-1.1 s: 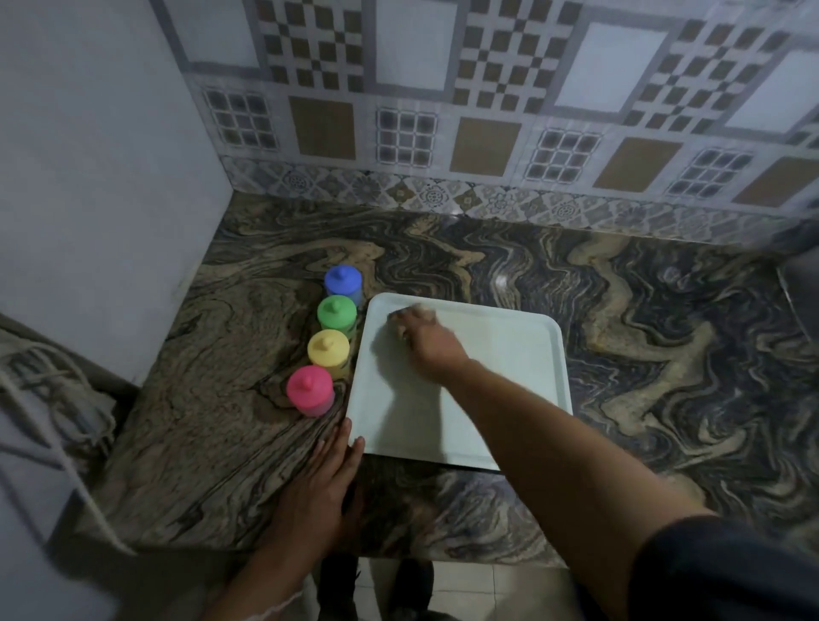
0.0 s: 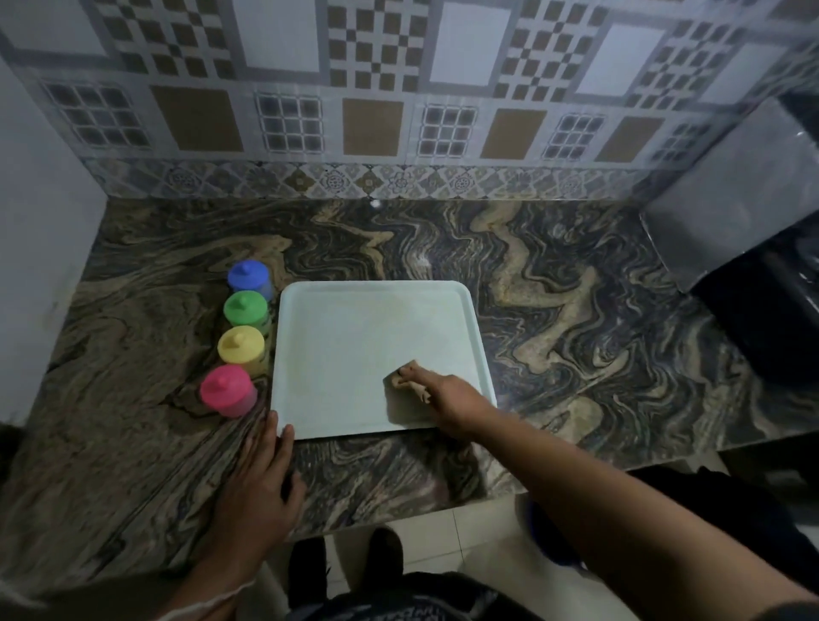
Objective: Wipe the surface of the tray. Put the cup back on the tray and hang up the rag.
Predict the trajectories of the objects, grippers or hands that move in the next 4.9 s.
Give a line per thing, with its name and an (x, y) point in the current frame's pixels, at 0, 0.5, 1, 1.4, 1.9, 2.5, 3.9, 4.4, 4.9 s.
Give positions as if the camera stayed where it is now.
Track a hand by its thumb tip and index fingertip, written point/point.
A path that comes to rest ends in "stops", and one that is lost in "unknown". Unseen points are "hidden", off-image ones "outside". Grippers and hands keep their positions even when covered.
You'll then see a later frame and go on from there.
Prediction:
tan cloth rag: (408, 382) (439, 324) (354, 309) (393, 370) (538, 361) (545, 368) stops
pink lidded cup: (228, 389) (228, 389) (228, 389) (228, 389) (228, 389) (235, 390) (401, 326) stops
yellow lidded cup: (243, 348) (243, 348) (243, 348) (243, 348) (243, 348) (236, 346) (446, 322) stops
green lidded cup: (247, 311) (247, 311) (247, 311) (247, 311) (247, 311) (247, 311) (249, 310) (236, 308) (321, 339)
blue lidded cup: (250, 278) (250, 278) (250, 278) (250, 278) (250, 278) (250, 278) (245, 276) (266, 280) (347, 325)
left hand: (298, 475)/(291, 433) (299, 475)/(292, 432) (300, 472)/(292, 426) (297, 475)/(290, 428) (296, 479)/(289, 438) (233, 426)/(221, 377) (256, 329)/(236, 286) (251, 324)/(229, 295) (323, 365)/(314, 312)
right hand: (424, 407)/(401, 373) (450, 331)/(439, 305) (363, 321)/(348, 304) (399, 370)/(383, 371) (552, 373)/(584, 362) (250, 379)/(231, 329) (267, 298)/(252, 256) (263, 302)/(270, 266) (342, 349)/(351, 273)

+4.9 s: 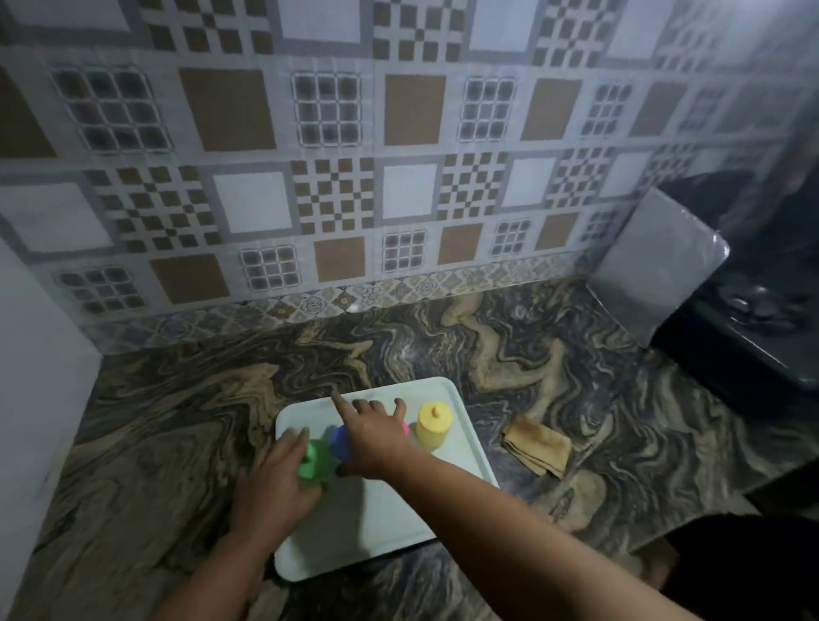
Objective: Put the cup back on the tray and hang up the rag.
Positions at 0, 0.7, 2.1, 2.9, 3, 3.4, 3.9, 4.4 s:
tan cloth rag: (537, 446) (535, 445) (374, 358) (386, 334) (372, 319) (132, 258) outside outside
left hand: (320, 488)/(306, 435) (525, 433)/(514, 424) (356, 382)/(353, 378) (358, 311)/(357, 312) (339, 283)/(339, 289) (74, 200)/(94, 188) outside unknown
right hand: (337, 468)/(337, 391) (547, 456)/(547, 432) (387, 370)/(385, 363) (388, 301)/(380, 306) (368, 274)/(357, 281) (138, 187)/(119, 200) outside outside

